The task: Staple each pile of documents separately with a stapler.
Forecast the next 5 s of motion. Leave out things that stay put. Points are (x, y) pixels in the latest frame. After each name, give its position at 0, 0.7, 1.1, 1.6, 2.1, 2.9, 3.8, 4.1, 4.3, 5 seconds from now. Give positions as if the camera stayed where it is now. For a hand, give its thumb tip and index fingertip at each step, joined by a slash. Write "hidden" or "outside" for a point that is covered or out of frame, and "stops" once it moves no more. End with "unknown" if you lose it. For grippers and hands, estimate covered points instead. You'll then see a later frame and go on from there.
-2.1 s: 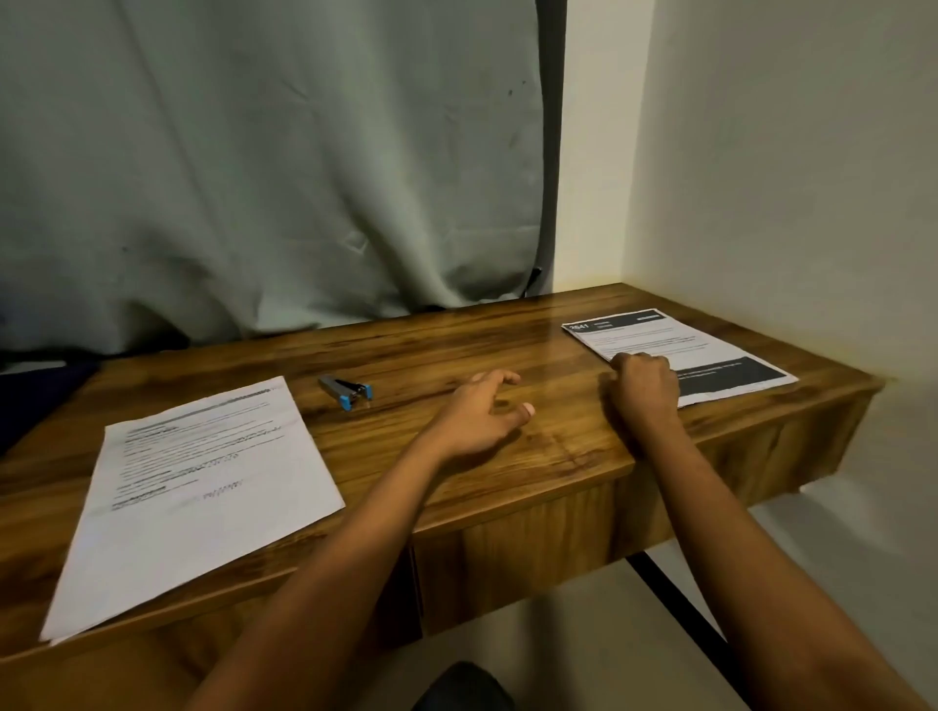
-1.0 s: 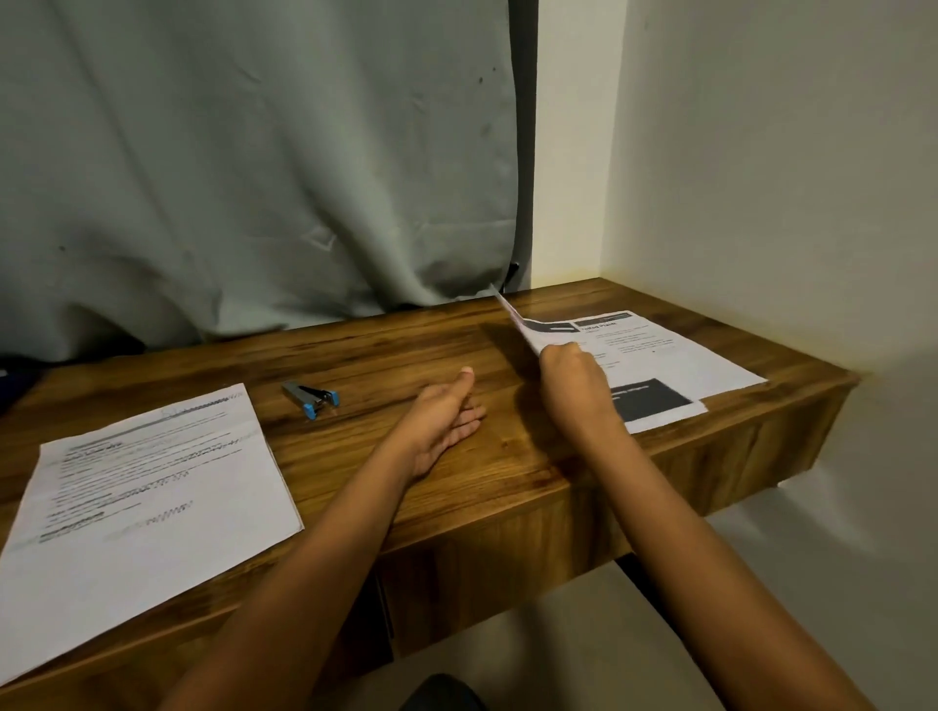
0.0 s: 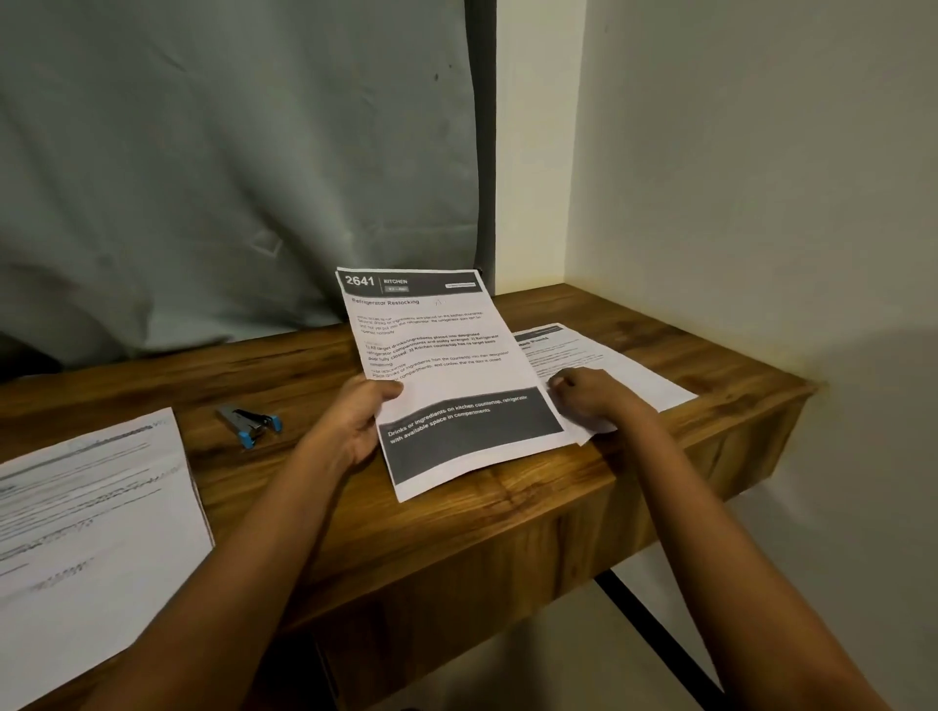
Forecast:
document stack with dark-banded 2641 cover: (444, 374) (336, 417) (386, 404) (436, 415) (395, 436) (380, 449) (392, 458) (392, 460) (401, 458) (396, 471)
paper stack with Potted Plants heading: (601, 374) (471, 424) (490, 448) hidden hidden hidden hidden hidden hidden hidden
left hand: (399, 396)/(407, 373) (281, 435)/(290, 415) (327, 427)/(335, 405) (392, 433)/(382, 404) (363, 457)/(349, 419) (364, 469)/(352, 418) (367, 409)/(345, 362) (371, 412)/(353, 369) (365, 412)/(337, 362) (342, 438)/(323, 364)
right hand: (556, 383)/(555, 385) (434, 390)/(424, 417) (475, 412)/(482, 395) (512, 406)/(535, 414) (490, 428)/(488, 421) (416, 400)/(436, 389) (440, 407)/(436, 390) (435, 405)/(433, 387) (442, 401)/(443, 389) (436, 409)/(428, 386)

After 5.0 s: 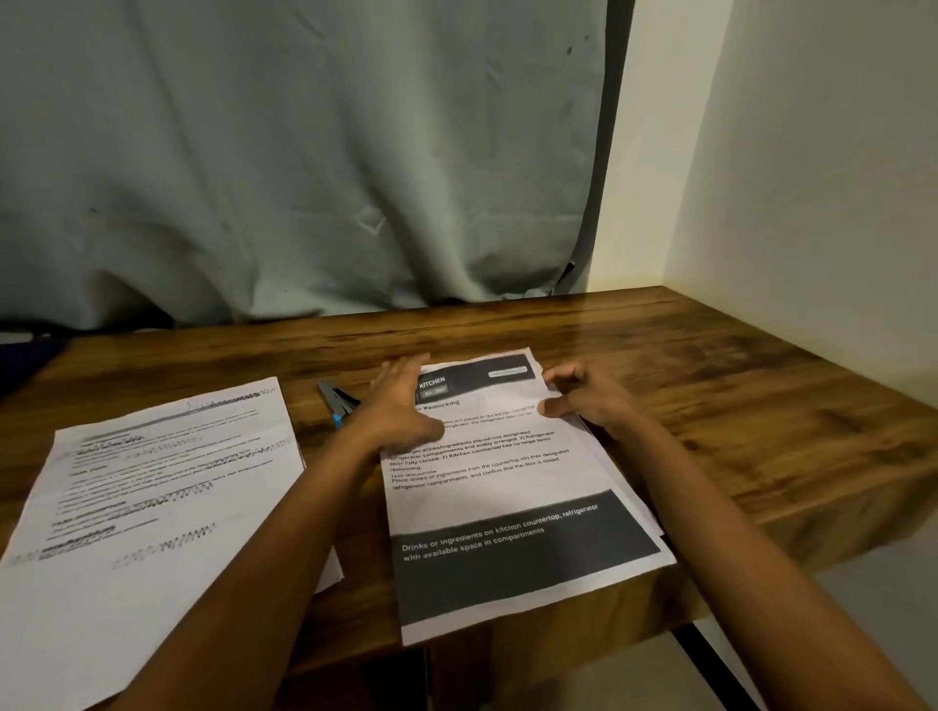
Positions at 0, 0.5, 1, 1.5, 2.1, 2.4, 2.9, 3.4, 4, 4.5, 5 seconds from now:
left hand: (443, 431)/(427, 351) (462, 417)/(461, 381) (464, 418)/(462, 375) (465, 420)/(437, 344) (464, 418)/(457, 376) (465, 417)/(459, 378) (465, 417)/(450, 351) (464, 421)/(453, 369) stops
right hand: (539, 412)/(536, 387) (550, 356)/(542, 378) (528, 376)/(538, 369) (525, 356)/(526, 359) (525, 387)/(530, 361) (530, 378)/(535, 348) (545, 325)/(519, 349) (547, 330)/(523, 360) (529, 336)/(525, 333) (510, 373)/(507, 349) (525, 358)/(524, 325)

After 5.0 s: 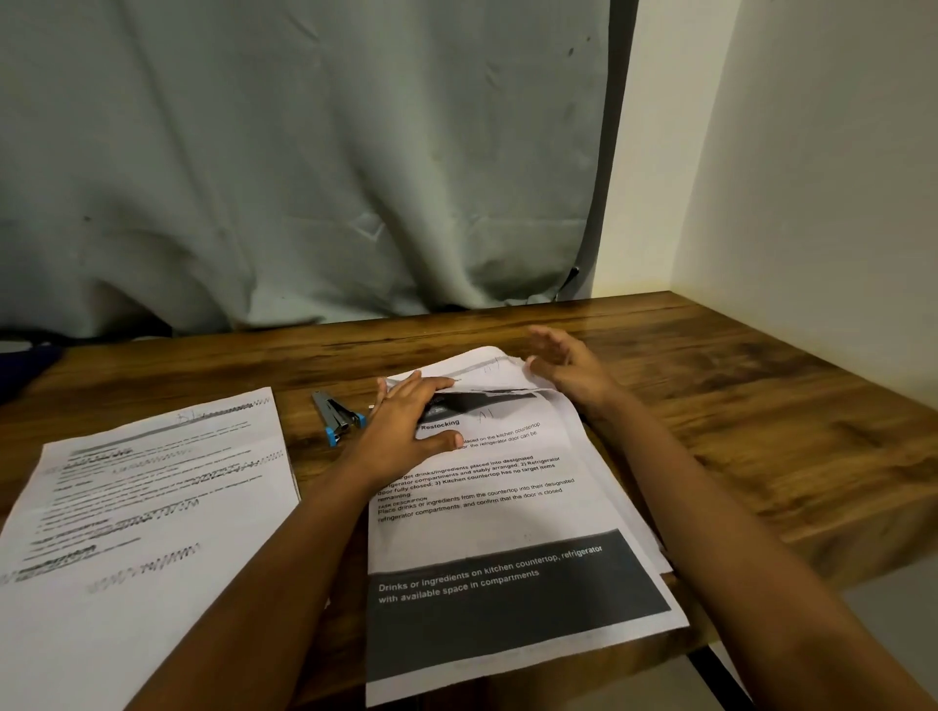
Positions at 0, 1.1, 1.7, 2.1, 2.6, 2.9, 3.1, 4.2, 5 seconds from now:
left hand: (464, 431)/(453, 373) (469, 431)/(451, 394) (465, 430)/(450, 395) (465, 428)/(450, 390) (465, 430)/(452, 389) (465, 429)/(452, 382) (466, 429)/(457, 378) (473, 433)/(462, 356) (476, 436)/(476, 374)
right hand: (526, 367)/(525, 333) (536, 396)/(536, 369) (537, 390)/(532, 359) (541, 366)/(547, 337) (539, 361)/(539, 349) (540, 359)/(540, 358) (540, 364)/(539, 352) (544, 358)/(527, 364) (546, 356)/(536, 364)

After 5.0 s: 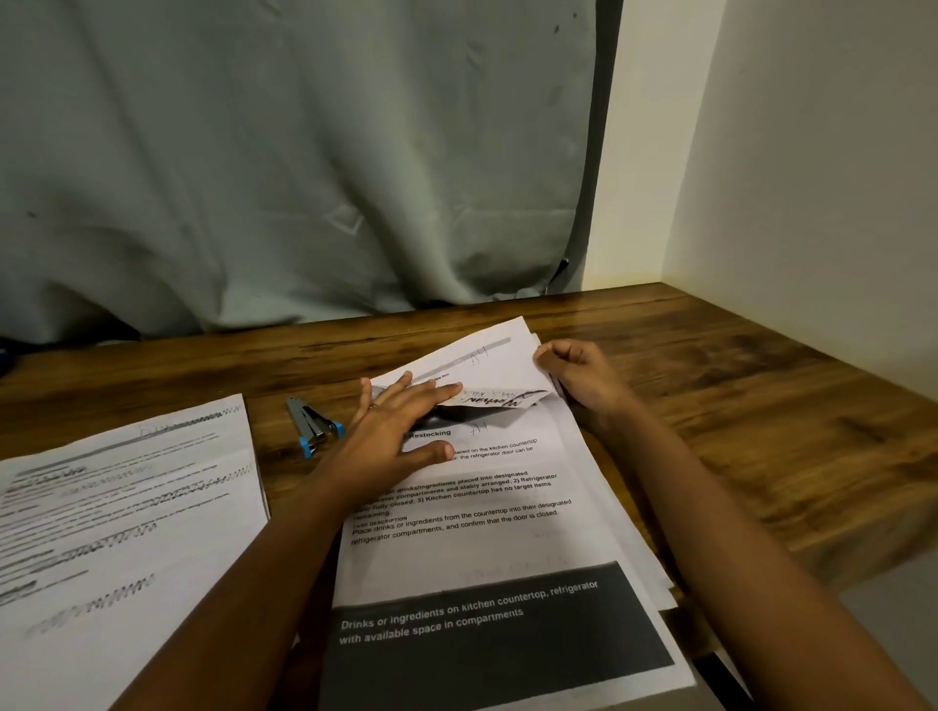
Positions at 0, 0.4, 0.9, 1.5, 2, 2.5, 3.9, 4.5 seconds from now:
document stack with dark-banded 2641 cover: (478, 520) (478, 518) (478, 517) (481, 511) (482, 379) (447, 318) (454, 338) (445, 359)
left hand: (460, 446)/(460, 377) (464, 445)/(429, 343) (458, 447)/(448, 378) (464, 444)/(414, 340) (414, 326)/(413, 320) (373, 267)/(347, 247) (370, 218)/(383, 212) (298, 126)/(330, 83)
right hand: (535, 355)/(524, 364) (524, 379)/(507, 392) (541, 366)/(524, 342) (533, 433)/(513, 409) (557, 315)/(545, 288) (534, 238)/(525, 231) (527, 300)/(526, 288) (550, 175)/(534, 168)

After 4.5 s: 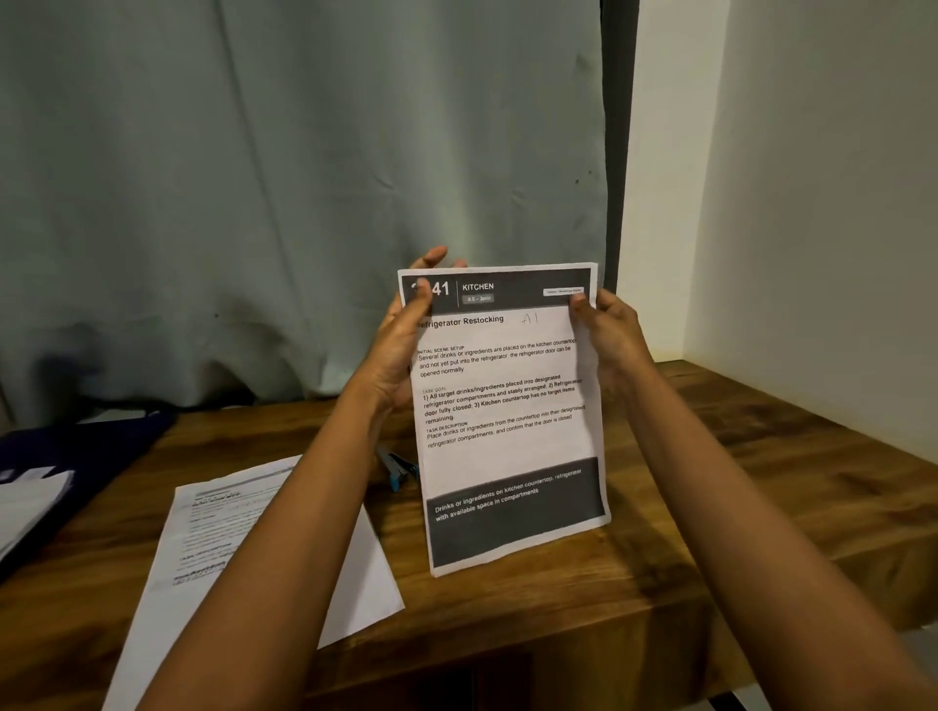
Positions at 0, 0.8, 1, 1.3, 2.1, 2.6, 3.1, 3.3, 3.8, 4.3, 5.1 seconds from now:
document stack with dark-banded 2641 cover: (506, 410) (508, 465) (506, 485) (502, 517) (505, 570) stops
small blue and silver stapler: (396, 468) (396, 468) (396, 468) (396, 468) (396, 468) (396, 468) (389, 454) (412, 456) (418, 433) (415, 429) (408, 447)
left hand: (432, 277)/(447, 253) (425, 321)/(430, 323) (409, 353)/(411, 353) (403, 405)/(406, 403) (397, 461)/(407, 453) (393, 477)/(399, 469) (392, 478)/(396, 470) (392, 477)/(397, 470) (393, 478)/(396, 470) (392, 477)/(400, 468) (386, 470)/(389, 463)
right hand: (573, 292)/(562, 286) (488, 322)/(480, 313) (492, 332)/(489, 341) (497, 374)/(487, 382) (490, 444)/(483, 455) (482, 442)/(481, 444) (404, 461)/(403, 455) (420, 448)/(417, 446) (421, 437)/(421, 431) (422, 433)/(412, 420) (406, 450)/(402, 450)

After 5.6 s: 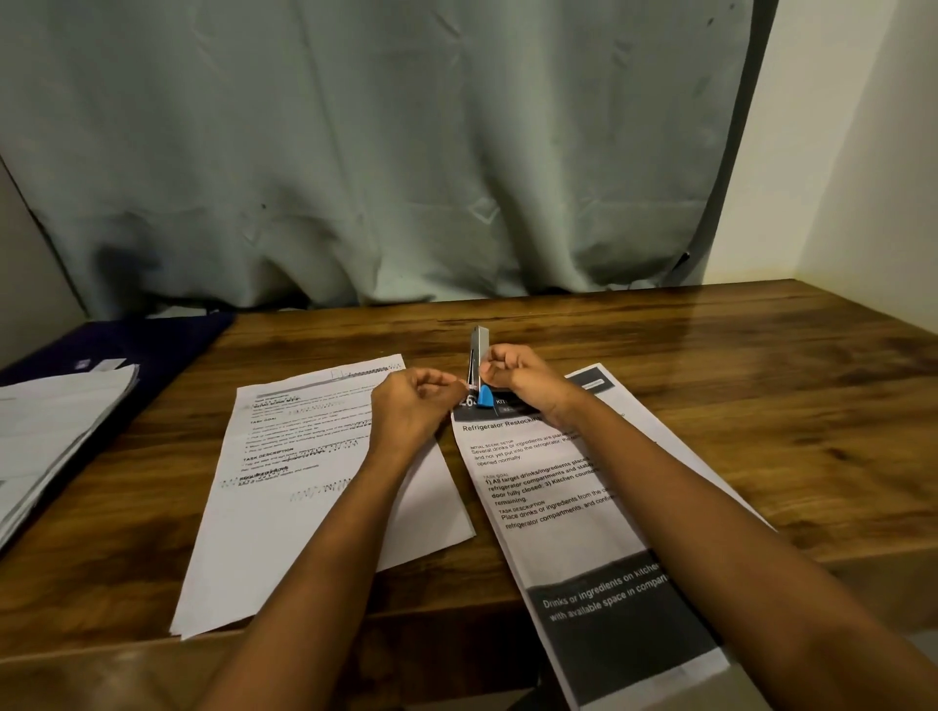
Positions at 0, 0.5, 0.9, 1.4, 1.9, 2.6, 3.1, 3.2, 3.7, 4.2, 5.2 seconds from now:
document stack with dark-banded 2641 cover: (579, 510) (577, 511) (562, 514) (578, 500) (541, 445) (418, 407) (346, 459) (339, 461) (327, 459) (86, 420) outside
small blue and silver stapler: (479, 367) (481, 368) (523, 314) (642, 373) (644, 377) (648, 384) (648, 384) (648, 384) (648, 384) (648, 384) hidden
left hand: (465, 383)/(458, 382) (487, 405)/(465, 399) (477, 409)/(466, 391) (471, 393)/(465, 383) (425, 351)/(420, 345) (322, 387)/(309, 375) (279, 453)/(227, 429) (276, 450)/(246, 433) (253, 442)/(234, 431) outside outside
right hand: (476, 368)/(474, 370) (477, 374)/(470, 369) (525, 314)/(514, 301) (640, 379)/(645, 373) (604, 357)/(608, 368) (485, 356)/(481, 363) (405, 413)/(412, 407) (397, 419)/(405, 407) (381, 398)/(375, 386) (186, 384)/(169, 363) (32, 470)/(49, 451)

